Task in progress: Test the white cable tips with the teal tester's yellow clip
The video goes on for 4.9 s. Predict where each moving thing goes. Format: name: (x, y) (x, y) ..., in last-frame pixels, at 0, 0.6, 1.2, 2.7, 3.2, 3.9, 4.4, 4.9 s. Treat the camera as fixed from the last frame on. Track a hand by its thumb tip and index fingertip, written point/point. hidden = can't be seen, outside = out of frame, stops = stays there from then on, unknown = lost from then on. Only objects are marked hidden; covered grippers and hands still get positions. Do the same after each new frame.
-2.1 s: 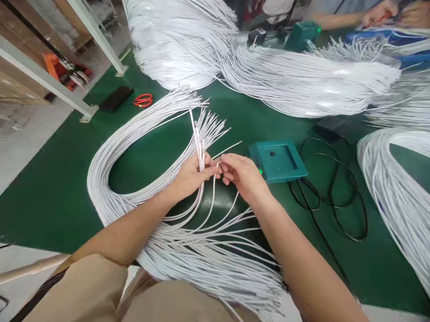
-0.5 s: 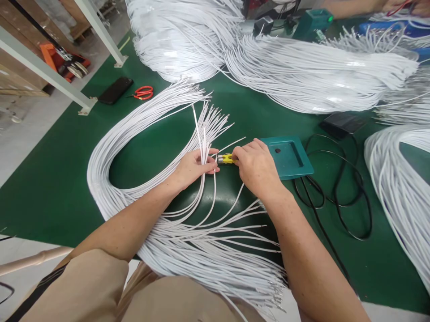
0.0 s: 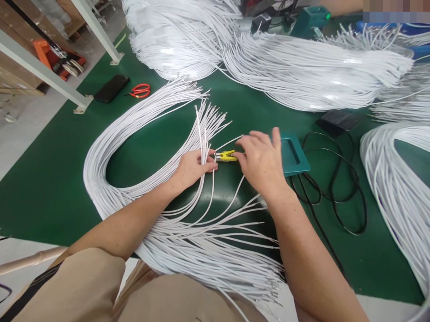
small bunch of white cables: (202, 165) (196, 159) (211, 163) (203, 160) (206, 162) (203, 164) (202, 164) (198, 163)
left hand: (217, 165)/(216, 154) (213, 156)/(211, 143) (224, 172)/(226, 164) (223, 163)/(218, 153) (219, 161)/(221, 152) (220, 164)/(216, 151) (219, 165)/(216, 154) (214, 156)/(212, 155)
right hand: (241, 151)/(237, 146) (206, 191)/(207, 196) (219, 155)/(219, 155) (228, 144)/(223, 158) (224, 154)/(221, 163) (241, 154)/(233, 157) (249, 147)/(250, 136) (204, 187)/(204, 193)

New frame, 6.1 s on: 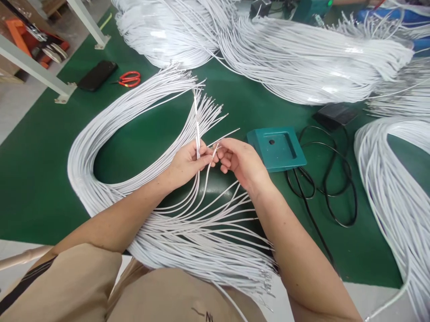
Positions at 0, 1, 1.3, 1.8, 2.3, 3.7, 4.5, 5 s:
left hand: (217, 157)/(201, 155) (212, 154)/(214, 140) (212, 154)/(212, 140) (213, 156)/(210, 143) (213, 160)/(211, 147) (219, 157)/(222, 146) (221, 159)/(218, 136) (215, 154)/(220, 138)
right hand: (220, 139)/(220, 150) (220, 148)/(217, 156) (236, 148)/(231, 147) (235, 148)/(229, 153) (246, 140)/(248, 123) (217, 145)/(217, 151) (223, 134)/(224, 154) (219, 140)/(216, 148)

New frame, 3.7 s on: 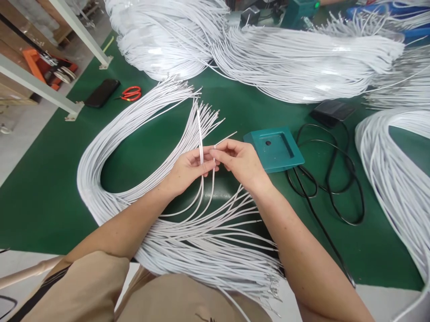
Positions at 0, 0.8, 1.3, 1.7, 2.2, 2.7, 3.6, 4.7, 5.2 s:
left hand: (215, 161)/(218, 150) (217, 163)/(213, 141) (211, 159)/(215, 143) (210, 158)/(212, 146) (211, 162)/(208, 149) (212, 164)/(209, 151) (217, 172)/(219, 155) (215, 163)/(213, 140) (212, 160)/(216, 144)
right hand: (212, 150)/(213, 155) (216, 139)/(219, 158) (214, 145)/(212, 153) (218, 152)/(215, 160) (233, 152)/(226, 155) (240, 143)/(238, 134) (214, 157)/(215, 168) (215, 141)/(216, 158) (214, 147)/(213, 153)

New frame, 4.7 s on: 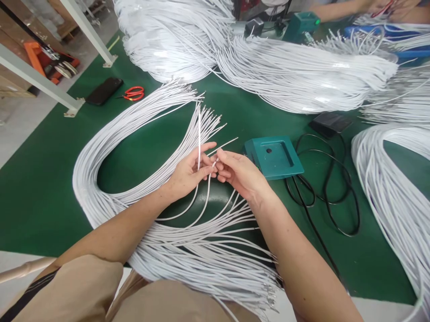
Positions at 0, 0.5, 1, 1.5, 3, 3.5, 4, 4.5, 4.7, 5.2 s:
left hand: (215, 168)/(215, 145) (213, 165)/(217, 149) (209, 161)/(211, 154) (212, 166)/(210, 153) (211, 165)/(214, 151) (212, 167)/(215, 153) (208, 163)/(207, 152) (210, 167)/(210, 155) (211, 167)/(210, 155) (207, 161)/(205, 148)
right hand: (218, 147)/(217, 164) (216, 152)/(214, 158) (215, 158)/(213, 164) (233, 158)/(226, 161) (216, 161)/(211, 158) (216, 158)/(214, 162) (229, 156)/(225, 155) (230, 158)/(226, 160) (228, 159)/(226, 161) (234, 151)/(231, 140)

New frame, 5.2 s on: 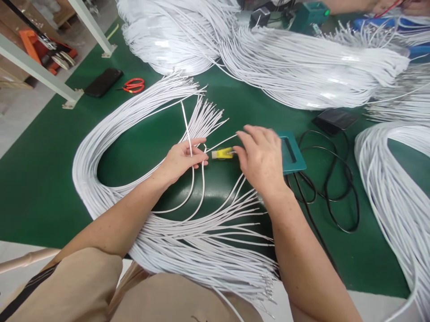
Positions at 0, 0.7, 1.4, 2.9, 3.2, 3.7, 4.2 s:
small bunch of white cables: (193, 161) (213, 170) (216, 175) (212, 174) (210, 175) stops
left hand: (209, 156)/(207, 143) (224, 176)/(223, 183) (222, 164)/(220, 160) (218, 161)/(217, 151) (215, 162)/(218, 149) (213, 164)/(211, 151) (212, 164)/(211, 152)
right hand: (237, 146)/(234, 135) (221, 150)/(220, 157) (220, 144)/(224, 151) (219, 148)/(217, 152) (220, 153)/(219, 161) (232, 154)/(226, 153) (230, 152)/(224, 158)

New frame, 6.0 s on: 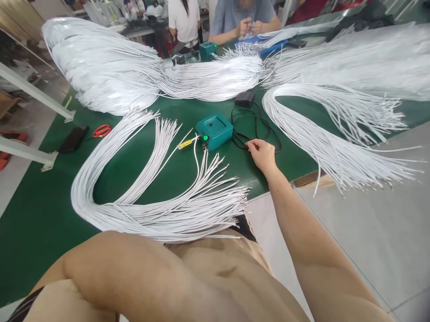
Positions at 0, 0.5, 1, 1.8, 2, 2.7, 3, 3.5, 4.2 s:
small bunch of white cables: (156, 161) (156, 161) (156, 161) (156, 161) (156, 161) (156, 161) (156, 161) (160, 164) (120, 136)
large U-shaped bundle of white cables: (97, 213) (97, 213) (97, 213) (101, 214) (101, 214) (100, 208) (87, 209) stops

